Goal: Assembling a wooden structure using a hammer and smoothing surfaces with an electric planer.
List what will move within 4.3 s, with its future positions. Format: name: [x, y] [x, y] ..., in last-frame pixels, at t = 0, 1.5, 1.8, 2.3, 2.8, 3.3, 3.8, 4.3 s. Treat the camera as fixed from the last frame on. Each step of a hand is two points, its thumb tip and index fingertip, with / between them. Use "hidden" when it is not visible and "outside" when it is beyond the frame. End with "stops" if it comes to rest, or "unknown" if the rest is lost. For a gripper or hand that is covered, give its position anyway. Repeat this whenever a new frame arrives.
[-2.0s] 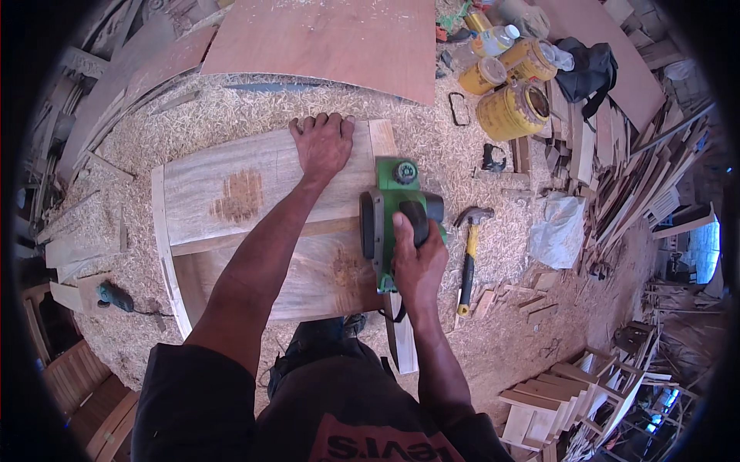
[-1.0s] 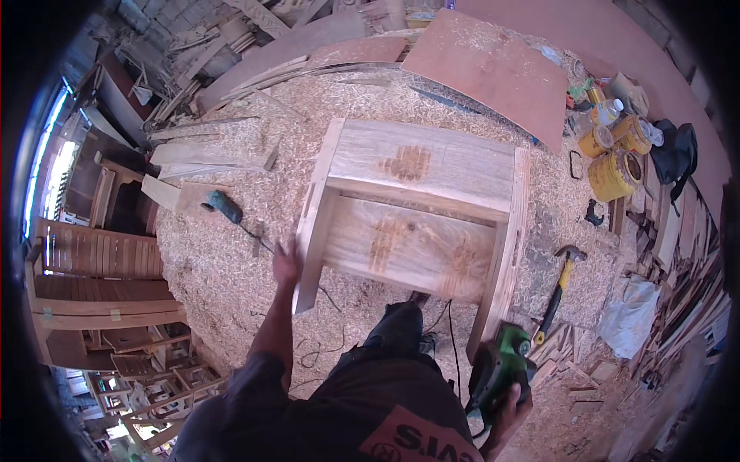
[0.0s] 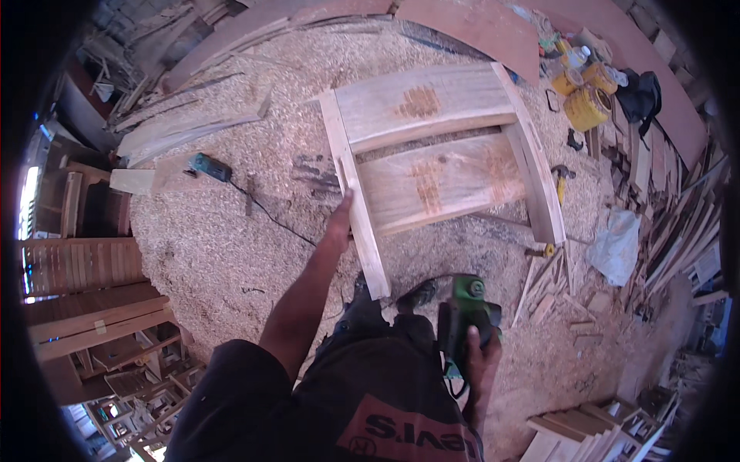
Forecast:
green electric planer: [468, 321] [380, 266] [358, 214] [343, 142] [331, 98] [368, 225] [407, 354] [389, 312]
wooden frame with two panels: [434, 148] [451, 152] [440, 152] [450, 155] [442, 151] [446, 149] [438, 148] [442, 144]
left hand: [350, 191]/[358, 205] [367, 235]/[383, 242] [365, 246]/[378, 251] [366, 244]/[383, 254] [366, 242]/[383, 251] [365, 242]/[379, 251] [362, 229]/[377, 241] [362, 229]/[377, 241]
right hand: [474, 329]/[477, 326] [366, 287]/[387, 284] [347, 229]/[371, 226] [321, 144]/[346, 154] [312, 85]/[333, 95] [352, 237]/[378, 229] [384, 378]/[409, 373] [371, 338]/[395, 330]

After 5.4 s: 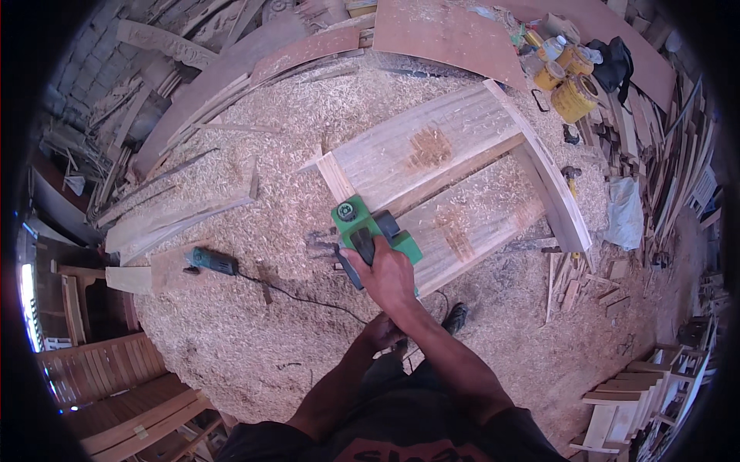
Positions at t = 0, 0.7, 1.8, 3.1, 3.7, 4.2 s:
green electric planer: [369, 237] [328, 182] [577, 325] [565, 389] [608, 277] [600, 218]
wooden frame with two panels: [445, 188] [441, 187] [443, 182] [441, 203] [486, 194] [486, 194]
left hand: [394, 305]/[410, 306] [398, 313]/[411, 312] [426, 212]/[428, 218] [387, 168]/[384, 178] [503, 167]/[481, 149] [511, 180]/[480, 157]
right hand: [346, 252]/[375, 246] [302, 176]/[329, 181] [583, 310]/[579, 309] [589, 371]/[577, 376] [618, 269]/[615, 281] [607, 206]/[601, 209]

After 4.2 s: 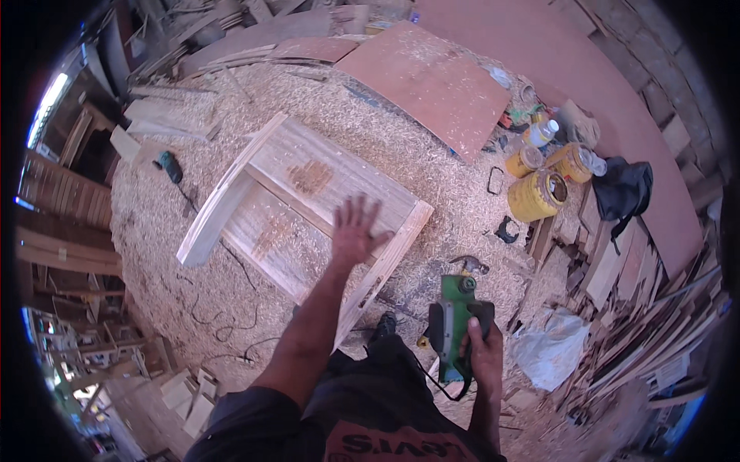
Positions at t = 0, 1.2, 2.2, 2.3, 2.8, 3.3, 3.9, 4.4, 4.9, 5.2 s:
green electric planer: [458, 326] [420, 209] [308, 143] [306, 137] [356, 188] [386, 211] [297, 156] [304, 168] [314, 178] [283, 160]
wooden frame with two panels: [298, 215] [303, 202] [278, 190] [277, 187] [290, 200] [298, 202] [276, 198] [278, 201] [280, 202] [272, 205]
left hand: [394, 233]/[380, 198] [347, 204]/[309, 185] [333, 202]/[309, 190] [336, 200]/[313, 188] [318, 200]/[295, 190] [307, 203]/[287, 200] [310, 207]/[290, 203] [307, 206]/[292, 204] [304, 215]/[316, 208] [307, 217]/[320, 211]
right hand: [473, 319]/[471, 319] [423, 210]/[433, 213] [293, 122]/[309, 129] [288, 114]/[304, 120] [353, 181]/[367, 176] [385, 220]/[399, 219] [279, 139]/[298, 141] [291, 154]/[309, 152] [303, 170]/[318, 171] [267, 143]/[283, 146]

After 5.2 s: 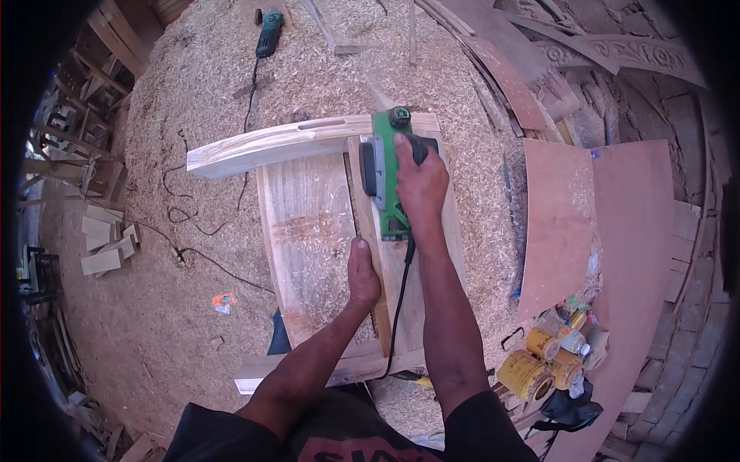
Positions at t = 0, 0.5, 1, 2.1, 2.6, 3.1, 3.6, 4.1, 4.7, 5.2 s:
green electric planer: [395, 171] [401, 260] [402, 347] [386, 186] [392, 222] [383, 143] [401, 247] [392, 162] [373, 191] [374, 159]
left hand: [360, 240]/[374, 242] [354, 218]/[349, 208] [333, 145]/[315, 103] [335, 128]/[327, 118] [340, 136]/[324, 117] [340, 137]/[327, 118] [340, 143]/[322, 117] [328, 160]/[324, 121] [316, 159]/[320, 123] [314, 159]/[319, 125]
right hand: [400, 138]/[408, 154] [403, 254]/[416, 252] [390, 369]/[408, 366] [394, 162]/[407, 170] [398, 211]/[408, 220] [388, 109]/[400, 126] [408, 244]/[414, 248] [397, 132]/[406, 150] [375, 173]/[394, 184] [366, 133]/[383, 156]

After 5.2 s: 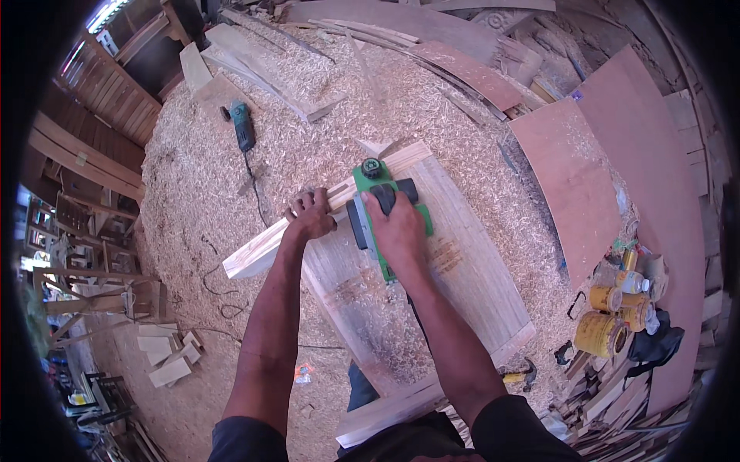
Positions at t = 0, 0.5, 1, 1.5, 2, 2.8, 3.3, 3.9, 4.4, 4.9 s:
green electric planer: [383, 213] [401, 266] [376, 204] [463, 332] [466, 348] [408, 192] [487, 370] [473, 310] [425, 208] [469, 290]
left hand: [332, 229]/[323, 196] [329, 228]/[322, 199] [326, 228]/[319, 196] [332, 218]/[319, 184] [336, 222]/[319, 183] [344, 228]/[330, 187] [327, 215]/[318, 179] [328, 224]/[315, 183] [334, 231]/[321, 189] [328, 224]/[319, 183]
right hand: [366, 195]/[389, 205] [388, 262]/[409, 260] [355, 187]/[379, 197] [456, 359]/[472, 349] [461, 372]/[477, 364] [407, 161]/[423, 170] [486, 387]/[502, 369] [472, 324]/[485, 324] [422, 183]/[436, 193] [474, 293]/[484, 287]

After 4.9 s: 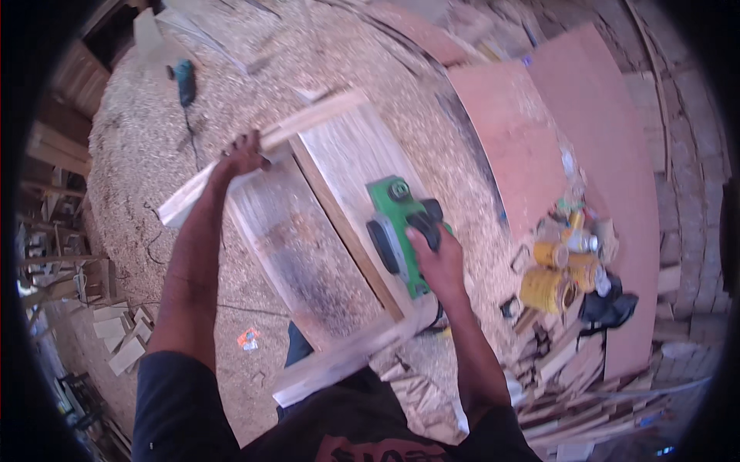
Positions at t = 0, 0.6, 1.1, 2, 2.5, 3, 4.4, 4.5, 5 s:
green electric planer: [404, 231] [437, 283] [391, 177] [464, 290] [452, 258] [394, 155] [383, 454] [383, 453] [400, 438]
wooden frame with two panels: [335, 231] [327, 232] [334, 233] [330, 231] [323, 233] [331, 235] [339, 199] [339, 202] [349, 235]
left hand: [264, 170]/[257, 131] [260, 171]/[252, 128] [268, 177]/[257, 137] [253, 166]/[249, 129] [254, 171]/[248, 132] [264, 176]/[254, 139] [199, 238]/[175, 227] [209, 261]/[183, 251] [267, 350]/[257, 342]
right hand: [408, 233]/[420, 230] [442, 303]/[453, 300] [395, 162]/[405, 173] [474, 303]/[479, 293] [462, 269]/[469, 268] [401, 129]/[411, 140] [406, 453]/[395, 450] [408, 452]/[398, 450] [419, 435]/[407, 438]

